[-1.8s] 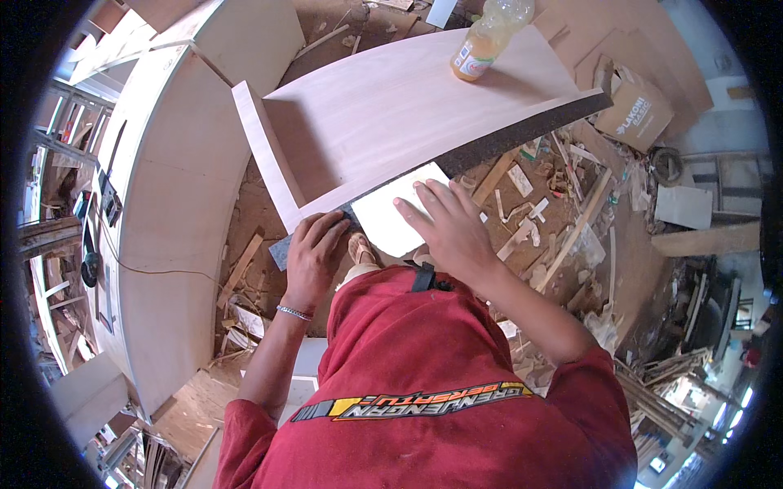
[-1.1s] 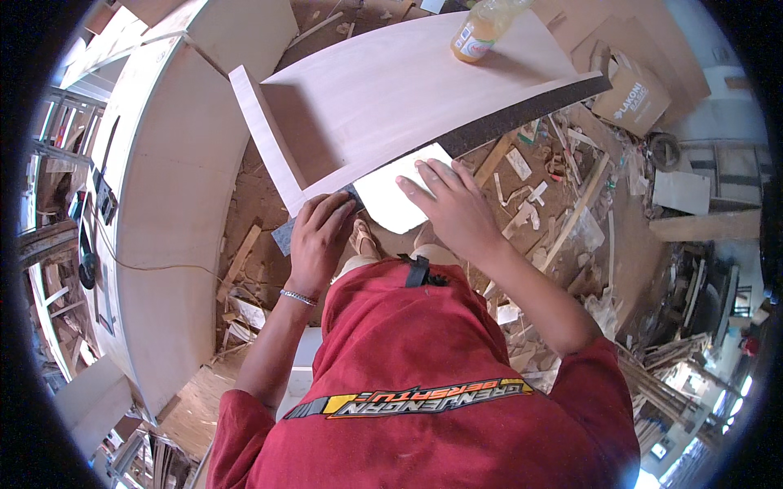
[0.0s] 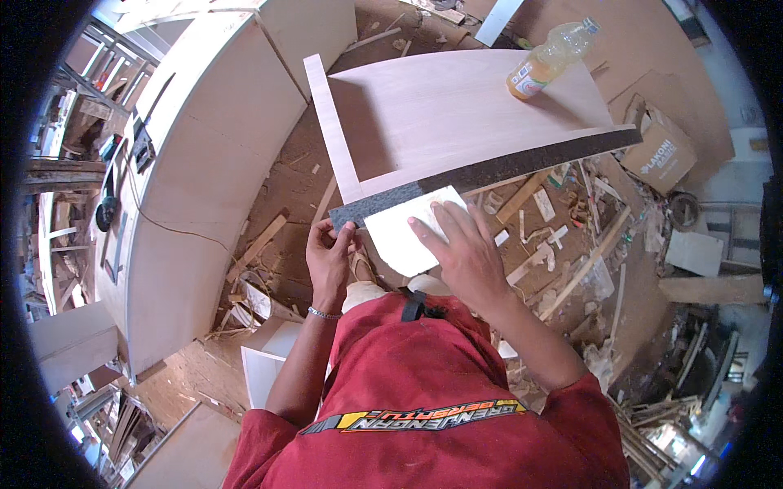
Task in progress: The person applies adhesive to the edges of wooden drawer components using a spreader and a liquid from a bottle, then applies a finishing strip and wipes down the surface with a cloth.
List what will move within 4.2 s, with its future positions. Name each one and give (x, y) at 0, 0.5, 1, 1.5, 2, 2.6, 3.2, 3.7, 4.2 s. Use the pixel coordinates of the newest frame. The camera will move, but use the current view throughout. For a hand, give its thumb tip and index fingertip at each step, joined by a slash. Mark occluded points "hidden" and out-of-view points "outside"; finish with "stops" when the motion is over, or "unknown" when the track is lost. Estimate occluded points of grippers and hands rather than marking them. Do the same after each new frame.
white glue spreader: (414, 230) (405, 212) (405, 211) (413, 237) (367, 226) (361, 229) (355, 238) (351, 275) (604, 237)
long dark edging strip: (487, 171) (489, 171) (489, 172) (485, 175) (477, 176) (478, 177) (470, 177) (478, 176) (462, 158)
left hand: (352, 225)/(341, 223) (354, 220)/(344, 225) (354, 219)/(345, 224) (358, 219)/(347, 222) (358, 228)/(344, 222) (359, 237)/(350, 226) (347, 204)/(345, 203) (348, 203)/(342, 203) (270, 201)/(272, 209)
right hand: (442, 243)/(416, 218) (425, 229)/(409, 203) (425, 230)/(411, 204) (440, 254)/(419, 225) (387, 240)/(371, 214) (379, 244)/(365, 217) (370, 256)/(358, 229) (380, 291)/(357, 263) (589, 261)/(609, 220)

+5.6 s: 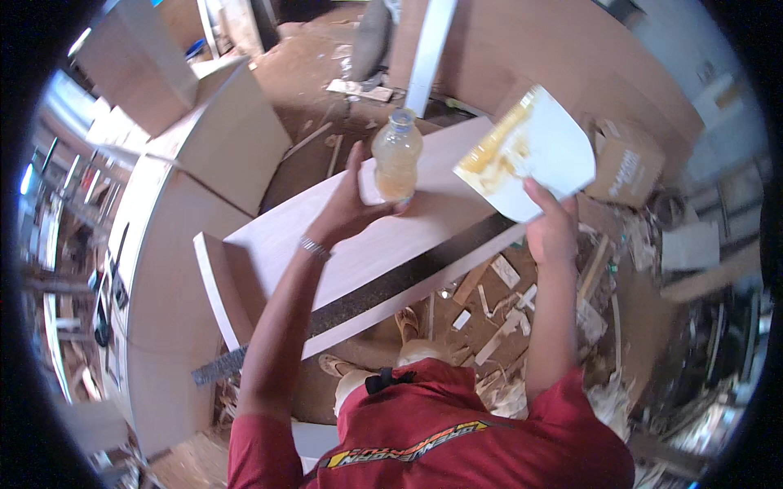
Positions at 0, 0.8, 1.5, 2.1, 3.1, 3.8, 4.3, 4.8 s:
white glue spreader: (529, 154) (228, 253) outside outside outside outside outside outside
clear plastic bottle of yellow glue: (396, 156) (273, 471) outside outside outside outside outside outside
left hand: (402, 211)/(357, 143) outside/(252, 485) outside outside outside outside outside outside
right hand: (529, 187)/(541, 158) (271, 272)/(247, 260) outside outside outside outside outside outside

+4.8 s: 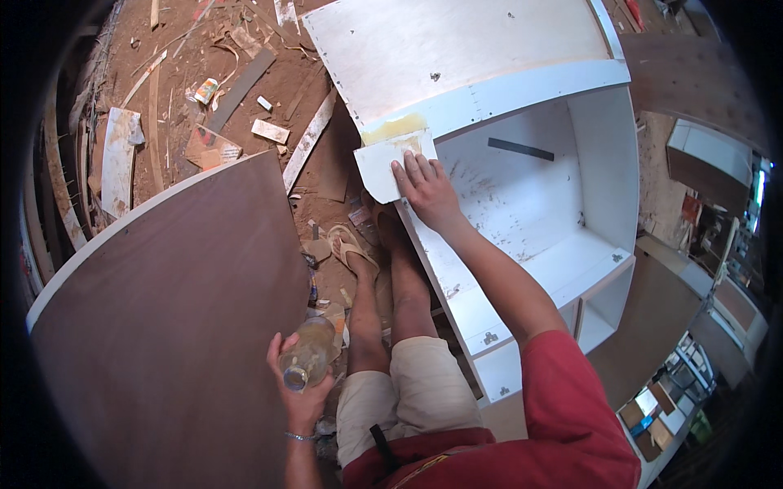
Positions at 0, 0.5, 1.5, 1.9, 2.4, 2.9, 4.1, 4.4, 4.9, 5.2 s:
white glue spreader: (394, 164) (384, 144) (403, 144) (400, 148) (428, 159) (444, 139) (506, 102) (521, 136) (539, 109) (560, 101)
clear plastic bottle of yellow glue: (308, 352) (326, 357) (325, 345) (323, 347) (330, 345) (331, 325) (372, 309) (371, 298) (380, 284) (382, 270)
left hand: (330, 373)/(280, 335) (348, 375)/(298, 339) (349, 368)/(297, 331) (345, 368)/(293, 330) (350, 368)/(302, 328) (355, 351)/(301, 304) (391, 339)/(344, 284) (392, 328)/(343, 272) (397, 319)/(357, 255) (395, 306)/(360, 238)
right hand: (410, 185)/(399, 163) (404, 161)/(392, 140) (429, 155)/(413, 136) (420, 161)/(406, 142) (449, 171)/(430, 151) (462, 155)/(446, 139) (523, 115)/(507, 99) (535, 145)/(518, 132) (555, 122)/(538, 107) (574, 114)/(558, 98)

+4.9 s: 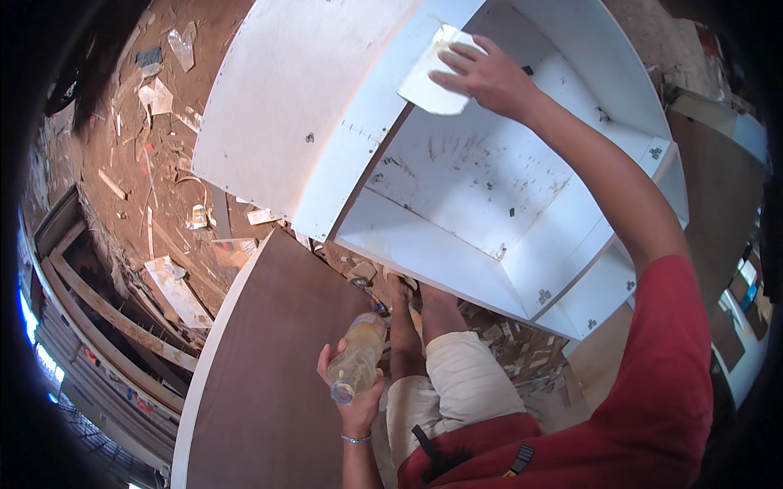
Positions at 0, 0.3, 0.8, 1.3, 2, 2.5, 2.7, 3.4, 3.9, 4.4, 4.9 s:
white glue spreader: (438, 71) (455, 42) (483, 26) (469, 25) (500, 12) (588, 95) hidden hidden hidden hidden hidden
clear plastic bottle of yellow glue: (357, 357) (352, 348) (355, 340) (359, 338) (364, 335) (343, 375) (286, 399) (149, 305) (140, 320) (63, 263) hidden
left hand: (382, 375)/(330, 346) (376, 368)/(323, 336) (378, 362)/(328, 330) (382, 362)/(333, 327) (390, 357)/(339, 321) (374, 396)/(312, 362) (317, 408)/(239, 381) (158, 302)/(144, 312) (132, 312)/(130, 317) (61, 264)/(55, 261) unknown
right hand: (469, 72)/(436, 70) (485, 44)/(451, 39) (504, 30)/(478, 27) (495, 24)/(465, 23) (531, 12)/(497, 6) (632, 120)/(611, 79) unknown

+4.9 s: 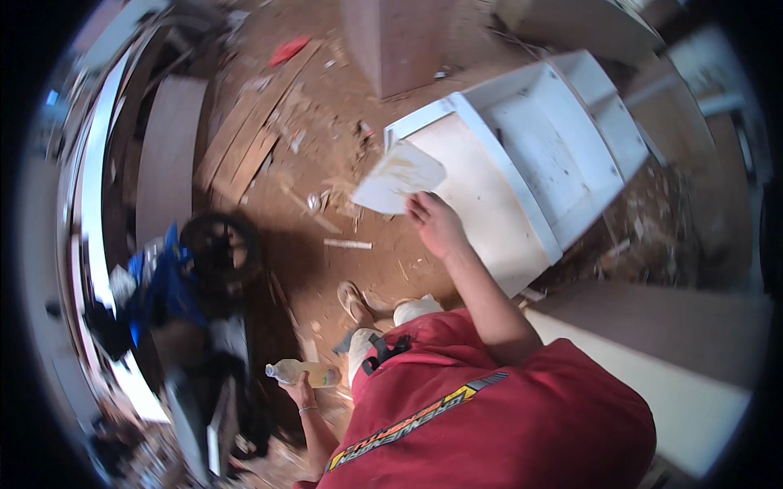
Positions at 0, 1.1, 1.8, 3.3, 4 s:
white glue spreader: (399, 178) (483, 101) (455, 99) (480, 96) (482, 122)
clear plastic bottle of yellow glue: (303, 373) (393, 129) (386, 142) (387, 148) (385, 153)
left hand: (306, 374)/(281, 372) (398, 140)/(386, 123) (389, 151)/(387, 136) (387, 157)/(390, 142) (385, 161)/(388, 148)
right hand: (420, 196)/(417, 195) (482, 106)/(500, 101) (461, 103)/(469, 94) (482, 103)/(492, 97) (485, 129)/(495, 120)

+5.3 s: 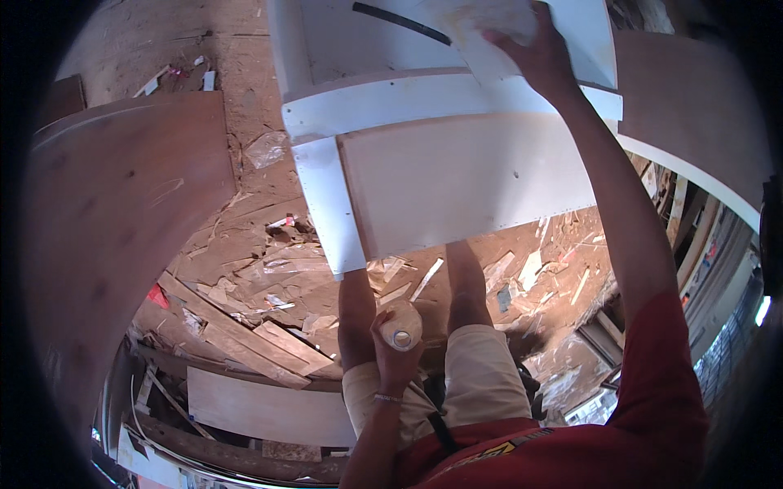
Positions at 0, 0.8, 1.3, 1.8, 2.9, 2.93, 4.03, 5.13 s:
white glue spreader: (487, 34) (433, 213) (549, 128) (582, 119) (336, 272) (327, 263) (317, 144) (288, 175)
clear plastic bottle of yellow glue: (400, 328) (389, 334) (410, 328) (404, 328) (195, 305) (189, 306) (196, 321) (196, 322)
left hand: (419, 342)/(387, 313) (414, 346)/(380, 318) (427, 342)/(398, 314) (426, 339)/(394, 318) (206, 325)/(186, 291) (202, 324)/(181, 290) (210, 350)/(185, 293) (207, 351)/(185, 295)
right hand: (505, 27)/(525, 16) (481, 227)/(468, 214) (571, 158)/(554, 132) (605, 154)/(581, 117) (329, 299)/(336, 286) (323, 294)/(333, 279) (297, 167)/(327, 152) (281, 206)/(301, 180)

